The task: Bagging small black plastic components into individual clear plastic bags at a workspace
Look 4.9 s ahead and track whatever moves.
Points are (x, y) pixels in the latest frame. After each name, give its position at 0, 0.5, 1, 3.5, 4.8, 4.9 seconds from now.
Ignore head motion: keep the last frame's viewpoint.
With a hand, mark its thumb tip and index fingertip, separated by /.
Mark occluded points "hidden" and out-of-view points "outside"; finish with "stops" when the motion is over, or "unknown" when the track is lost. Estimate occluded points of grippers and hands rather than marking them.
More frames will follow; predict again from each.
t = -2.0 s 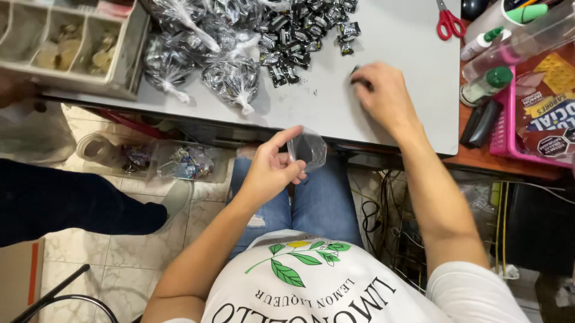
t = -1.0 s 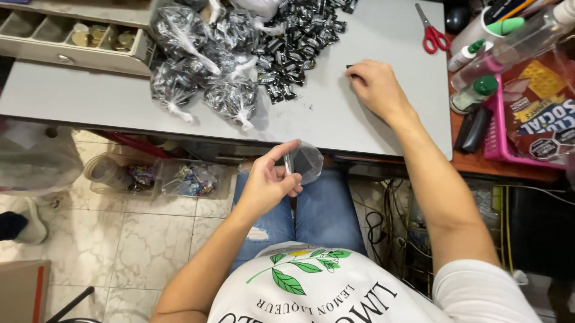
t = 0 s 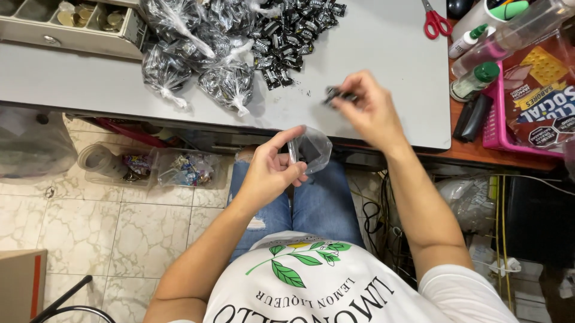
clear plastic bag: (310, 151) (308, 150) (310, 151) (419, 44) (296, 183) (291, 179)
left hand: (302, 167)/(301, 132) (301, 166)/(300, 131) (301, 166)/(301, 130) (371, 116)/(366, 110) (283, 170)/(286, 181) (275, 161)/(282, 172)
right hand: (334, 101)/(343, 88) (339, 99)/(347, 88) (339, 98)/(347, 87) outside (360, 111)/(356, 102) (363, 113)/(358, 107)

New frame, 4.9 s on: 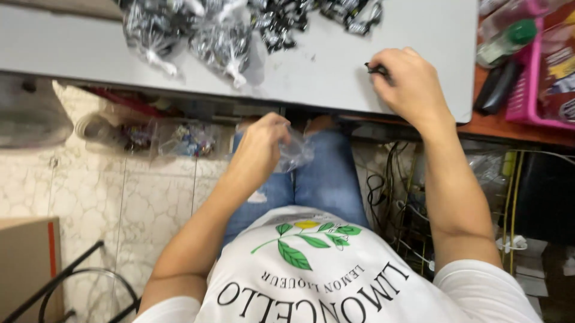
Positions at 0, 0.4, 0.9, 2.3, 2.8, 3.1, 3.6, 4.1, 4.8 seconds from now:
clear plastic bag: (294, 151) (302, 149) (309, 135) (317, 123) (334, 108) (315, 114) (324, 108) (329, 106) (315, 110)
bunch of small black wrapped pieces: (376, 70) (307, 127) hidden hidden hidden hidden hidden hidden hidden
bunch of small black wrapped pieces: hidden hidden hidden outside (358, 81) (324, 108) hidden hidden hidden
bunch of small black wrapped pieces: hidden hidden hidden hidden (362, 10) (362, 10) (361, 5) (379, 32) hidden
left hand: (277, 131)/(284, 142) (295, 145)/(309, 115) (294, 144)/(306, 114) (310, 135)/(315, 100) (327, 119)/(330, 78) (315, 122)/(321, 81) (315, 121)/(322, 79) (322, 118)/(329, 79) (308, 119)/(312, 78)
right hand: (376, 77)/(371, 69) (310, 143)/(303, 137) (358, 13)/outside outside (347, 99)/(350, 66) (321, 124)/(331, 119) (349, 23)/outside (369, 43)/(370, 24) (340, 28)/(328, 17)

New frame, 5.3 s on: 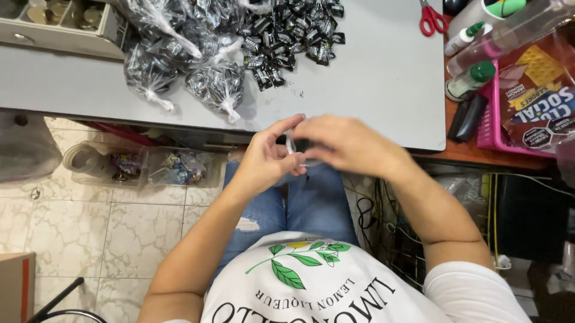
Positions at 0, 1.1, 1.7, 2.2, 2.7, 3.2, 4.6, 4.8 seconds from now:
clear plastic bag: (300, 151) (310, 140) (297, 149) (292, 139) (304, 145) (294, 141) (290, 149) (287, 154)
bunch of small black wrapped pieces: (320, 53) (314, 121) (299, 144) hidden hidden hidden hidden hidden
bunch of small black wrapped pieces: hidden hidden hidden (308, 43) (338, 73) (302, 130) hidden hidden
bunch of small black wrapped pieces: hidden hidden hidden hidden hidden (331, 55) (294, 140) hidden
left hand: (305, 157)/(302, 117) (303, 148)/(300, 108) (300, 157)/(302, 117) (288, 155)/(289, 115) (303, 150)/(303, 112) (298, 148)/(293, 105) (297, 154)/(294, 111) (295, 156)/(291, 112)
right hand: (305, 157)/(293, 138) (317, 133)/(316, 111) (311, 148)/(309, 140) (319, 45)/(312, 39) (339, 77)/(335, 68) (303, 142)/(294, 131) (297, 141)/(306, 133) (295, 153)/(283, 138)

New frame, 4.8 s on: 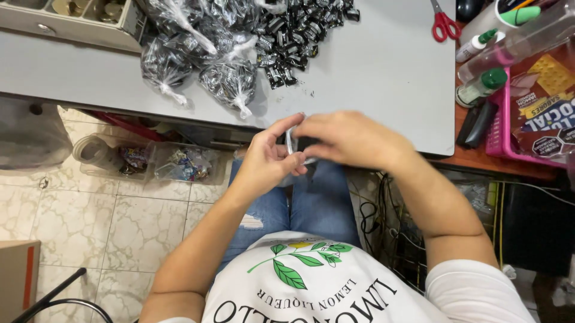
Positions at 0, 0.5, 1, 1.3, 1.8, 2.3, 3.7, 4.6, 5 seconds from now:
clear plastic bag: (297, 153) (295, 139) (314, 144) (309, 144) (304, 138) (293, 161) (260, 175) (283, 196) (285, 190)
bunch of small black wrapped pieces: hidden (349, 21) (341, 94) (315, 143) hidden hidden hidden hidden hidden
small black wrapped piece: hidden hidden (357, 60) (357, 60) (353, 63) (295, 148) hidden hidden hidden
left hand: (305, 155)/(303, 112) (292, 153)/(289, 115) (313, 149)/(311, 110) (314, 151)/(313, 106) (300, 155)/(298, 109) (286, 152)/(295, 135) (276, 202)/(268, 201) (281, 192)/(286, 185) (282, 193)/(277, 192)
right hand: (306, 152)/(294, 136) (359, 24)/(347, 11) (351, 100)/(343, 88) (321, 139)/(307, 120) (354, 63)/(350, 62) (307, 172)/(301, 154) (282, 211)/(280, 211) (287, 190)/(297, 177) (287, 193)/(289, 184)

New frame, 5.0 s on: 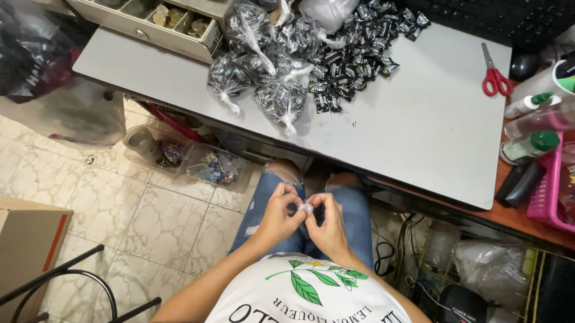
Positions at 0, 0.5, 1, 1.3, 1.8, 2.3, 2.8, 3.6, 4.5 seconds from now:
clear plastic bag: (306, 210) (310, 199) (300, 121) outside stops
pack of clear plastic bags: (327, 11) (327, 11) (327, 11) (327, 11) outside outside outside outside outside
left hand: (304, 212)/(300, 210) (314, 211)/(314, 203) (281, 117)/(299, 116) outside (299, 31)/(307, 30) (302, 29)/(314, 25) (301, 31)/(317, 22) (316, 26)/(326, 16) (323, 21)/(325, 21)
right hand: (308, 213)/(313, 205) (316, 206)/(314, 205) (335, 193)/(337, 191) (341, 127)/(339, 126) (330, 17)/(326, 6) (319, 7)/(327, 5) (324, 10)/(321, 8) outside/(334, 2) (342, 14)/(333, 11)

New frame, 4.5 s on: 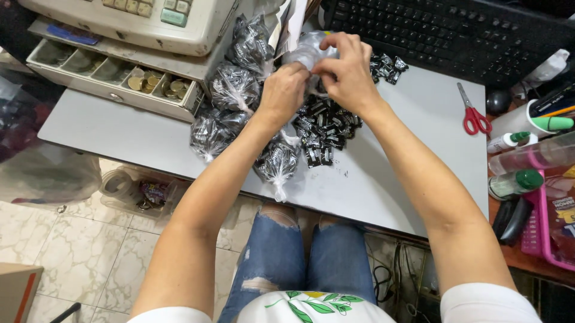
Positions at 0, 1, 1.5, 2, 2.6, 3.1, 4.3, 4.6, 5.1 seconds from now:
clear plastic bag: hidden hidden (385, 160) (376, 270) (342, 297) (336, 276) (331, 284) (311, 278) (305, 277)
bunch of small black wrapped pieces: hidden hidden hidden hidden hidden hidden (406, 89) (390, 65) (394, 118)
left hand: (304, 78)/(307, 78) (303, 85)/(311, 77) (312, 81)/(322, 73) (363, 248)/(364, 208) (319, 277)/(318, 271) (300, 268)/(291, 250) (318, 273)/(305, 264) (291, 275)/(301, 287) (289, 263)/(308, 265)
right hand: (324, 74)/(315, 72) (317, 69)/(315, 66) (395, 108)/(393, 104) (392, 231)/(388, 227) (375, 293)/(372, 284) (389, 274)/(393, 257) (354, 241)/(357, 225) (379, 66)/(390, 55) (402, 115)/(389, 108)

